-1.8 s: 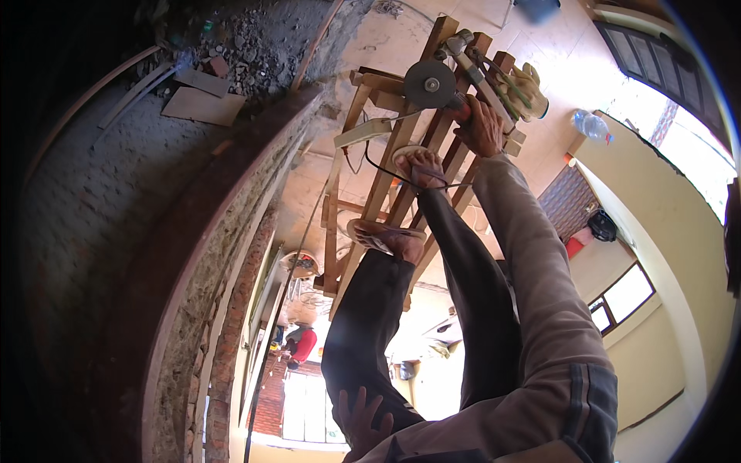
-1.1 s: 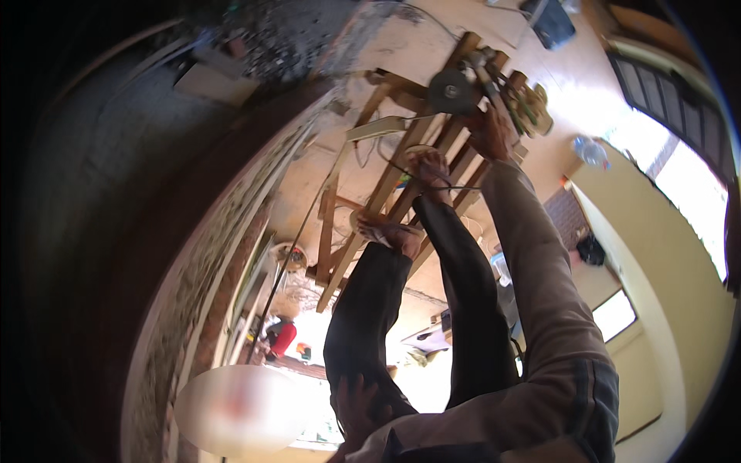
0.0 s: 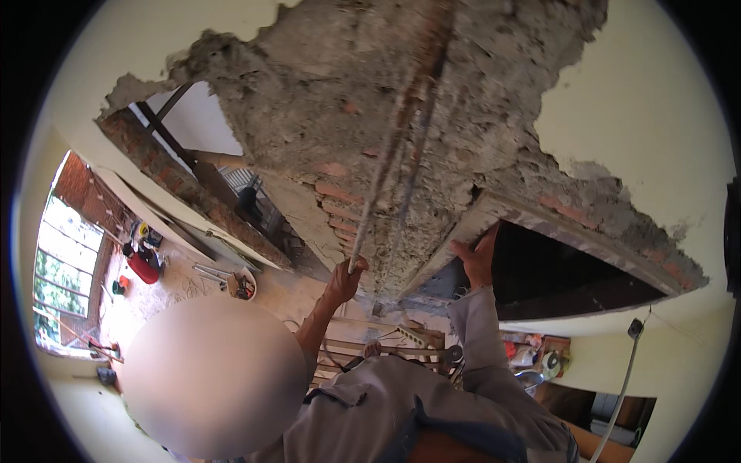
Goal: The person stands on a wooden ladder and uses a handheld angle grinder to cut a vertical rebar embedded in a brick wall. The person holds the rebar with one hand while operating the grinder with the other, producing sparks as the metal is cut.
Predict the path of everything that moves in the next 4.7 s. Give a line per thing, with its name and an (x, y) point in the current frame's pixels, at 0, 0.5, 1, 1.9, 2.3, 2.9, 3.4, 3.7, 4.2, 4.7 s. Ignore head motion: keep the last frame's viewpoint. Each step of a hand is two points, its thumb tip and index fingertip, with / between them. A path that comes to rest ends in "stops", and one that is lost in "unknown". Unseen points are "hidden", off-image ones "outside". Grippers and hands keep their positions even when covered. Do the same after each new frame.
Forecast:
long rusty steel rebar: (380, 179) (378, 196) (389, 218) (388, 111) (415, 95) (295, 52) (386, 217) (355, 229) (271, 232) (250, 39)
left hand: (358, 269)/(361, 262) (363, 257)/(360, 273) (345, 264)/(342, 275) (233, 302)/(234, 303) (213, 301)/(217, 301) (154, 332)/(158, 325) (275, 299)/(278, 295) (248, 302)/(242, 286) (209, 317)/(183, 307) (109, 304)/(101, 297)
right hand: (445, 242)/(489, 212) (449, 219)/(475, 195) (474, 225)/(488, 208) (454, 226)/(475, 212) (455, 226)/(487, 216) (459, 226)/(491, 214) (485, 228)/(498, 210) (418, 246)/(426, 234) (93, 258)/(78, 257) (47, 258)/(48, 265)

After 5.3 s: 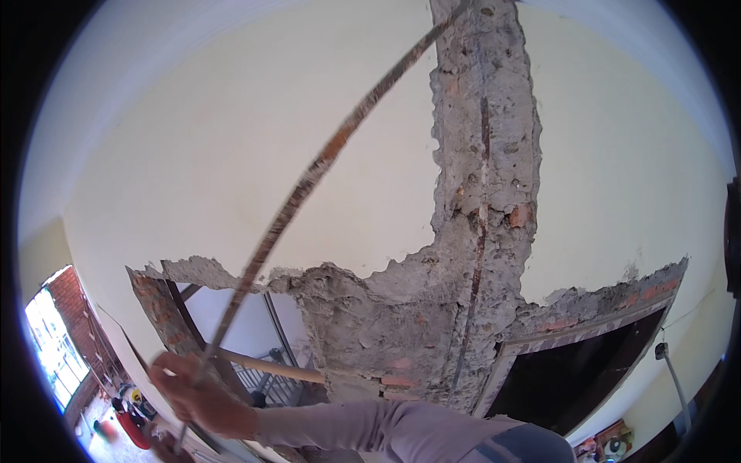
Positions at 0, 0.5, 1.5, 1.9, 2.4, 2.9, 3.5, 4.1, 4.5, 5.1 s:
long rusty steel rebar: (284, 220) (373, 222) (369, 401) (354, 413) (406, 421) (379, 405) (460, 411) (474, 410) (519, 393) (486, 394)
left hand: (163, 433)/(143, 422) (291, 426)/(284, 420) (370, 414)/(362, 421) (351, 434)/(349, 439) (400, 438)/(397, 440) (371, 425)/(366, 428) (460, 435)/(455, 434) (473, 431)/(466, 436) (518, 414)/(515, 417) (488, 411)/(486, 421)
right hand: (154, 369)/(154, 381) (301, 360)/(293, 387) (365, 350)/(362, 374) (363, 349)/(348, 382) (416, 359)/(407, 392) (391, 346)/(385, 375) (461, 360)/(469, 379) (475, 357)/(481, 374) (521, 342)/(528, 357) (490, 334)/(480, 357)

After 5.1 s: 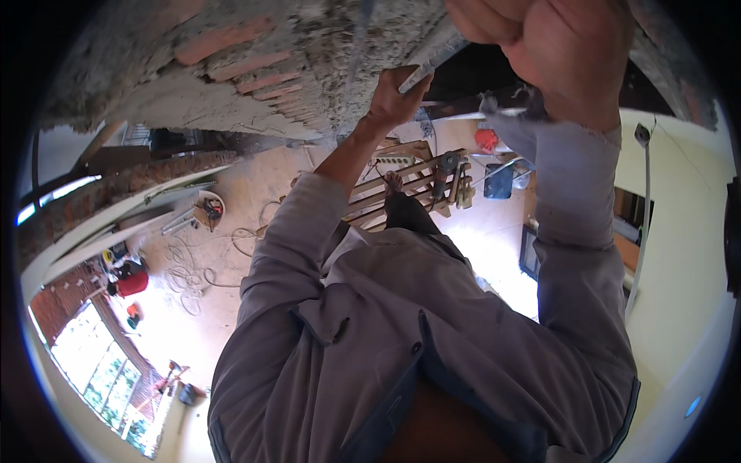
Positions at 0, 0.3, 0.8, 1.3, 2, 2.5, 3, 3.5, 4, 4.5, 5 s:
long rusty steel rebar: (442, 53) (503, 56) (420, 53) (506, 92) hidden hidden hidden hidden hidden outside (290, 1)
left hand: (430, 74)/(426, 88) (485, 72)/(482, 78) (430, 77)/(429, 84) (496, 82)/(498, 87) (359, 107)/(356, 77) unknown

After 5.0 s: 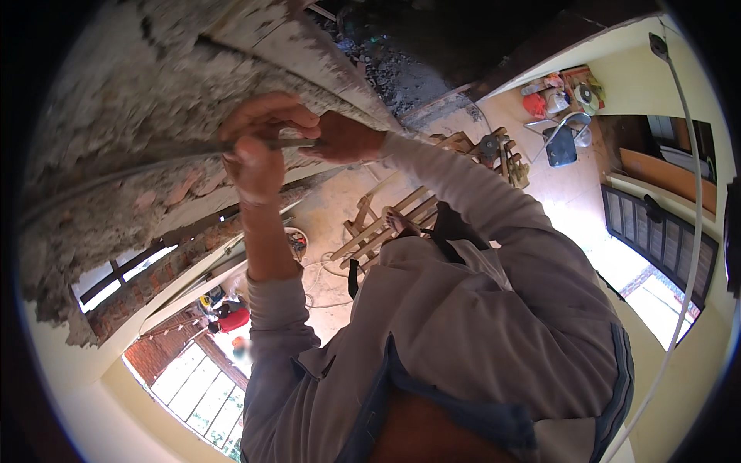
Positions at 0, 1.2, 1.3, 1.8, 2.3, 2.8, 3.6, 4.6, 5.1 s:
long rusty steel rebar: (197, 149) (208, 195) (207, 196) (216, 175) (148, 36) hidden hidden hidden hidden
left hand: (256, 126)/(285, 93) (216, 176)/(285, 152) (213, 178)/(283, 156) (257, 145)/(260, 112) (327, 144)/(340, 125) (134, 110)/(121, 117) (130, 140)/(135, 91) (188, 112)/(124, 112) (176, 79)/(47, 180)
right hand: (300, 149)/(306, 144) (380, 159)/(375, 163) (381, 162)/(376, 164) (367, 149)/(364, 154) (302, 187)/(211, 86) (111, 145)/(142, 142) (194, 151)/(212, 155) (197, 144)/(172, 98) (207, 136)/(194, 97)

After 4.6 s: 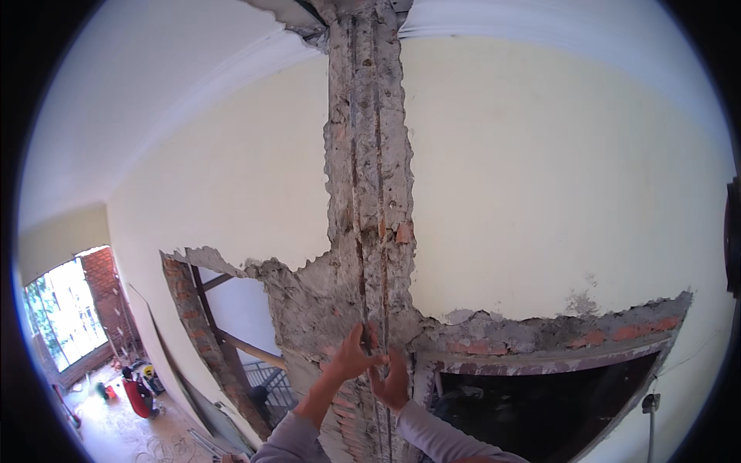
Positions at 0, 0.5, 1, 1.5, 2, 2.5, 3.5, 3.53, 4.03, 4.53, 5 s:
long rusty steel rebar: (384, 284) (371, 283) (378, 279) (392, 282) (405, 277) (399, 270) (340, 277) (340, 278) (335, 284) (368, 384) (378, 382)
left hand: (388, 359)/(372, 328) (401, 350)/(382, 322) (407, 359)/(388, 327) (421, 349)/(419, 322) (430, 345)/(420, 313) (424, 343)/(415, 317) (368, 329)/(342, 318) (368, 328)/(342, 318) (353, 335)/(335, 320) (358, 327)/(350, 312) (369, 315)/(373, 308)
right hand: (369, 367)/(383, 348) (378, 370)/(396, 359) (363, 378)/(394, 358) (381, 362)/(400, 335) (391, 379)/(394, 373) (381, 383)/(388, 381) (395, 439)/(396, 430) (396, 438)/(396, 429) (393, 440)/(395, 422) (361, 423)/(367, 397) (365, 394)/(373, 408)

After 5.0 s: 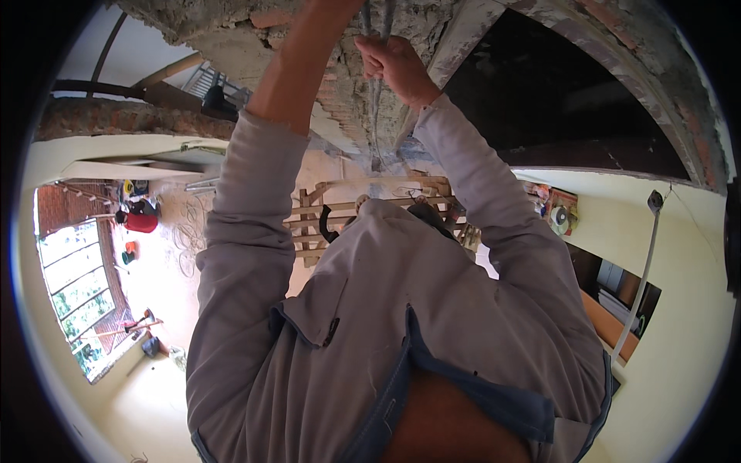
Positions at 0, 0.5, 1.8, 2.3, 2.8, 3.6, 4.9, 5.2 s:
long rusty steel rebar: (387, 21) (381, 57) hidden hidden hidden hidden hidden hidden
right hand: (354, 45)/(372, 68) (352, 95)/(373, 111) (435, 272)/(436, 270) outside unknown

